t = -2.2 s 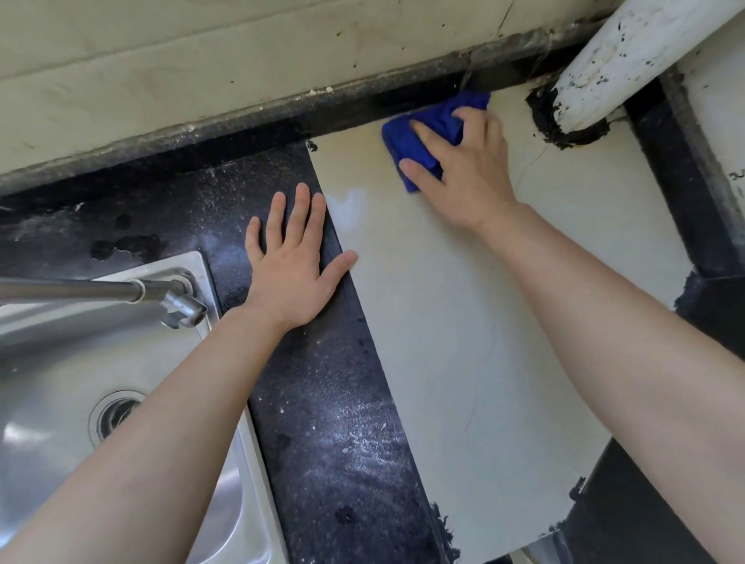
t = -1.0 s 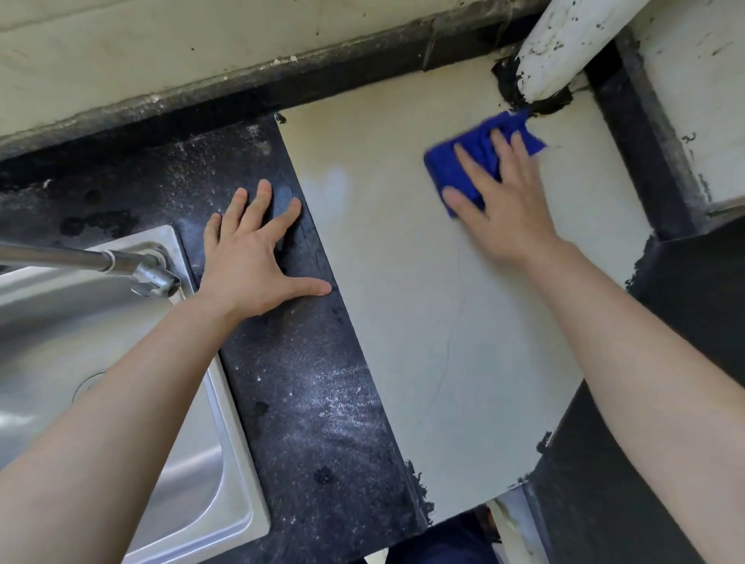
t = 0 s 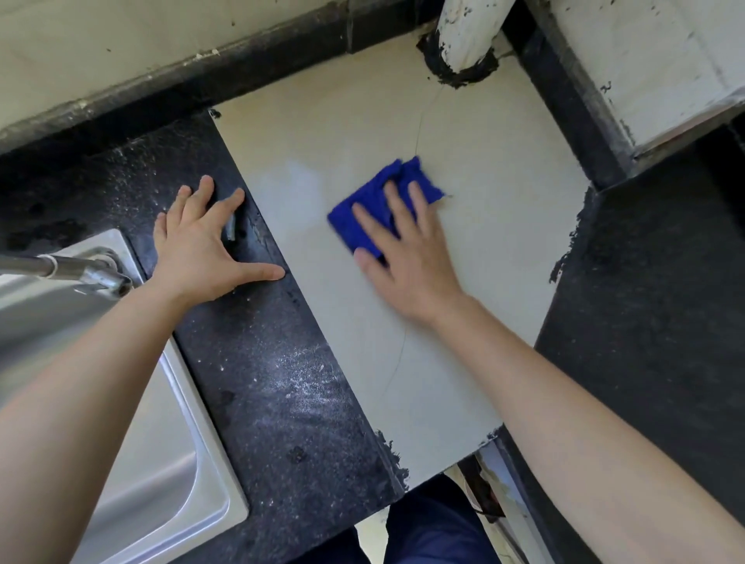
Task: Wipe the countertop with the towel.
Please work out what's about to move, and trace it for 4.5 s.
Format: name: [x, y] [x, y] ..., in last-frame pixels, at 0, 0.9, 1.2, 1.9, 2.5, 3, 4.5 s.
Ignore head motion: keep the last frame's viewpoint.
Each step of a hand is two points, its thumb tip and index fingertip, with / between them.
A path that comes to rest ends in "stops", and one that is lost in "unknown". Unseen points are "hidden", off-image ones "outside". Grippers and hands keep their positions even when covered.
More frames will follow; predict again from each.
blue towel: [383, 207] [352, 94] [432, 178] [369, 272] [378, 324] [425, 422] [218, 340]
left hand: [285, 269]/[238, 189] [283, 268]/[236, 184] [283, 266]/[235, 183] [278, 305]/[236, 263] [247, 414]/[201, 386] [244, 507]/[210, 464] [215, 515]/[187, 471]
right hand: [363, 249]/[365, 208] [323, 134]/[336, 92] [409, 221]/[418, 173] [361, 320]/[347, 279] [370, 371]/[361, 331] [399, 463]/[403, 413] [209, 386]/[204, 337]

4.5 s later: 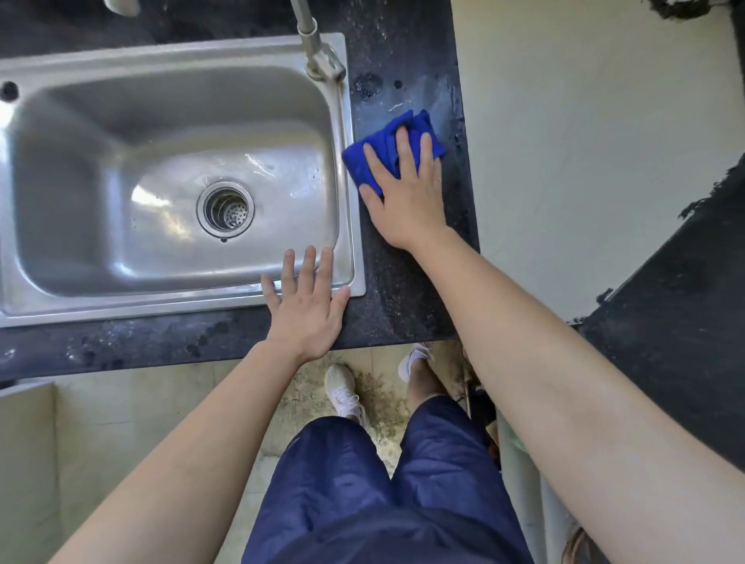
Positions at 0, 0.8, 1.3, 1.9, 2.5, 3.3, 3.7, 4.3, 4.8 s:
blue towel: [391, 150] [440, 199] [399, 36] [391, 112] [421, 72] [373, 26] [420, 140] [402, 117] [383, 41]
left hand: [341, 283]/[325, 247] [344, 279]/[326, 246] [407, 188]/[338, 126] [415, 206]/[340, 124] [415, 204]/[339, 123] [417, 202]/[340, 121] [414, 203]/[339, 122] [415, 204]/[340, 123] [357, 213]/[329, 179]
right hand: [369, 185]/[377, 147] [410, 223]/[428, 183] [371, 71]/[379, 30] [381, 151]/[368, 116] [400, 99]/[408, 66] [368, 53]/[360, 26] [423, 177]/[403, 151] [402, 154]/[390, 125] [359, 75]/[363, 37]

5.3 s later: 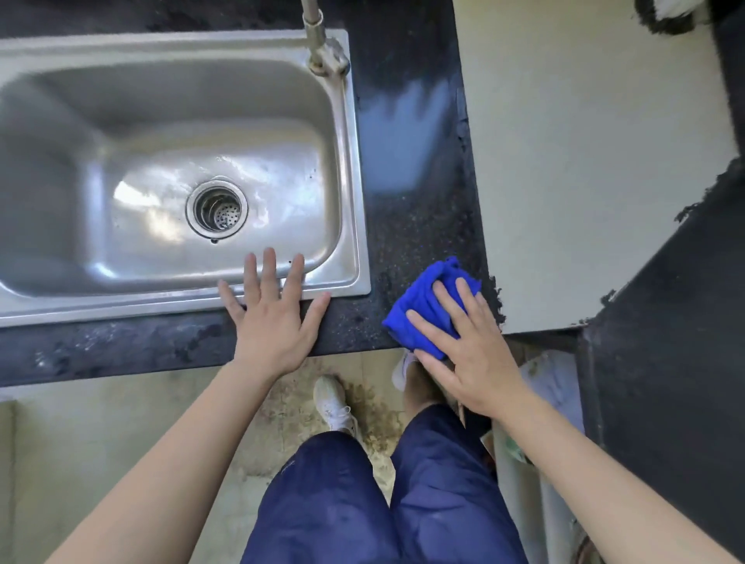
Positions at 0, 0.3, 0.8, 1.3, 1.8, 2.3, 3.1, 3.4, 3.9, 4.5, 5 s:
blue towel: [431, 306] [380, 303] [431, 309] [350, 334] [194, 342] [232, 336] [304, 331] [177, 345] outside [19, 364] outside
left hand: [321, 292]/[297, 256] [308, 290]/[297, 256] [308, 289]/[295, 258] [199, 352]/[148, 331] [132, 386]/[107, 354] [87, 404]/[79, 365] [109, 377]/[71, 360] [41, 396]/[3, 372] outside outside outside
right hand: [418, 347]/[411, 308] [367, 345]/[362, 303] [425, 348]/[414, 311] [380, 358]/[344, 340] [225, 372]/[180, 350] [250, 373]/[212, 338] [319, 366]/[292, 337] [214, 387]/[165, 359] [31, 408]/outside [52, 412]/outside outside

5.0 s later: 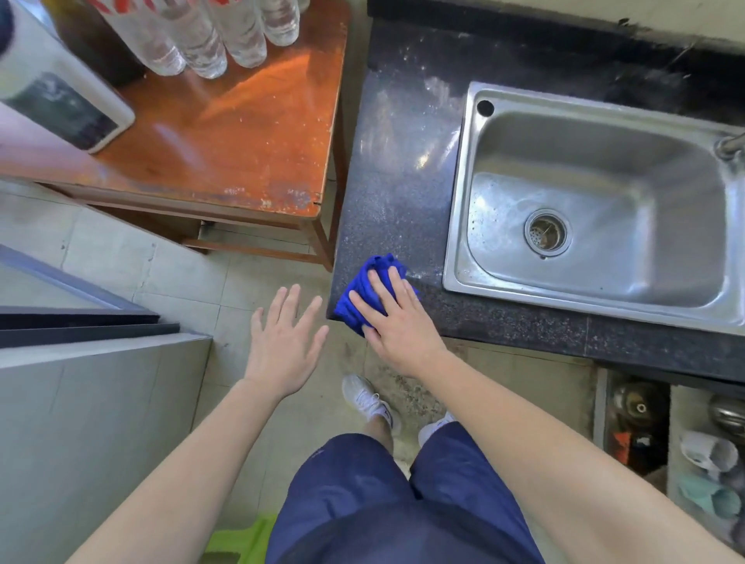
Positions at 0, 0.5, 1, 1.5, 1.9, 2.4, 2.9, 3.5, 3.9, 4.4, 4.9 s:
blue towel: [370, 292] [399, 313] [348, 232] [351, 235] [408, 248] [408, 215] [371, 100] [411, 105] [389, 48] [377, 41] [433, 139]
left hand: [322, 329]/[314, 307] [304, 241]/[298, 210] [293, 245]/[295, 207] [306, 242]/[296, 205] [330, 197]/[303, 170] [339, 192]/[310, 158] [332, 187]/[310, 157] [361, 133]/[324, 92] [379, 158]/[325, 87] [379, 169]/[325, 86] [376, 148]/[325, 87]
right hand: [368, 327]/[358, 295] [389, 348]/[387, 319] [324, 265]/[326, 238] [337, 269]/[336, 240] [395, 273]/[396, 242] [391, 242]/[395, 211] [349, 128]/[351, 109] [392, 130]/[397, 105] [370, 76]/[374, 53] [364, 69]/[364, 48] [416, 160]/[426, 137]

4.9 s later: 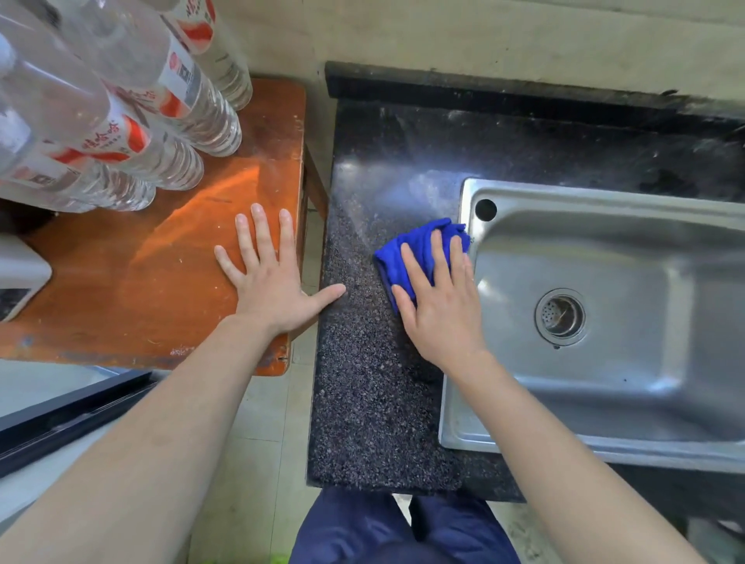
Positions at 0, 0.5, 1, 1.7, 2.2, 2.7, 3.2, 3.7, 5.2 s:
blue towel: [421, 258] [416, 198] [363, 152] [367, 180] [355, 424] [562, 493] outside outside outside
left hand: [350, 286]/[281, 211] [353, 295]/[281, 210] [337, 275]/[282, 211] [312, 253]/[282, 211] [334, 300]/[301, 253] [472, 482]/[469, 427] [656, 504]/[647, 449] outside/[711, 438] outside
right hand: [402, 289]/[413, 252] [392, 225]/[405, 191] [341, 187]/[343, 150] [343, 215]/[350, 178] [337, 466]/[342, 427] [538, 520]/[554, 478] [732, 522]/outside outside outside

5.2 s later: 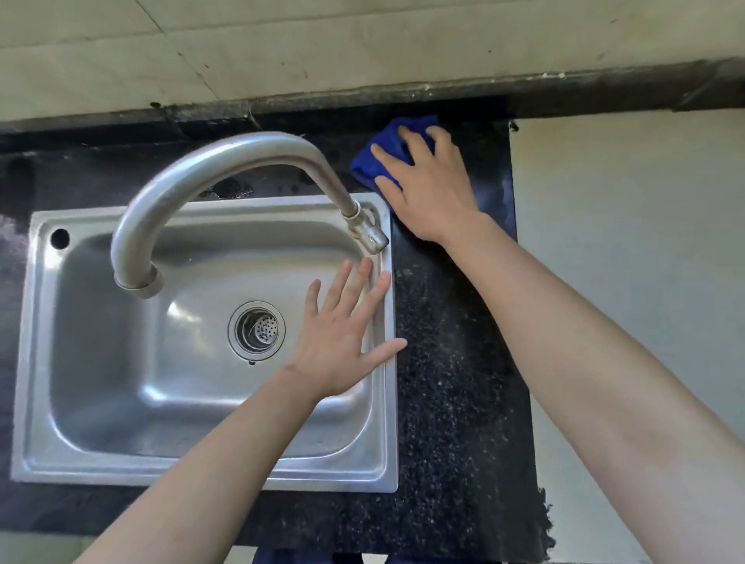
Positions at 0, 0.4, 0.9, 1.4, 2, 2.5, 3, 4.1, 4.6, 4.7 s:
blue towel: [392, 152] [466, 177] [419, 159] [439, 164] [429, 238] [358, 353] [310, 165] [321, 151] [282, 157] [265, 157]
left hand: [400, 337]/[381, 273] [400, 338]/[384, 274] [400, 338]/[383, 272] [400, 336]/[382, 272] [341, 333]/[335, 280] [146, 349]/[165, 275] [145, 267]/[124, 194] [153, 273]/[130, 195] [103, 308]/[94, 248] [103, 302]/[86, 242]
right hand: [385, 179]/[382, 145] [451, 198]/[455, 168] [414, 182]/[410, 155] [420, 194]/[428, 159] [404, 269]/[412, 232] [332, 372]/[356, 342] [285, 176]/[314, 153] [288, 154]/[323, 136] [258, 174]/[286, 147] [234, 169]/[263, 144]

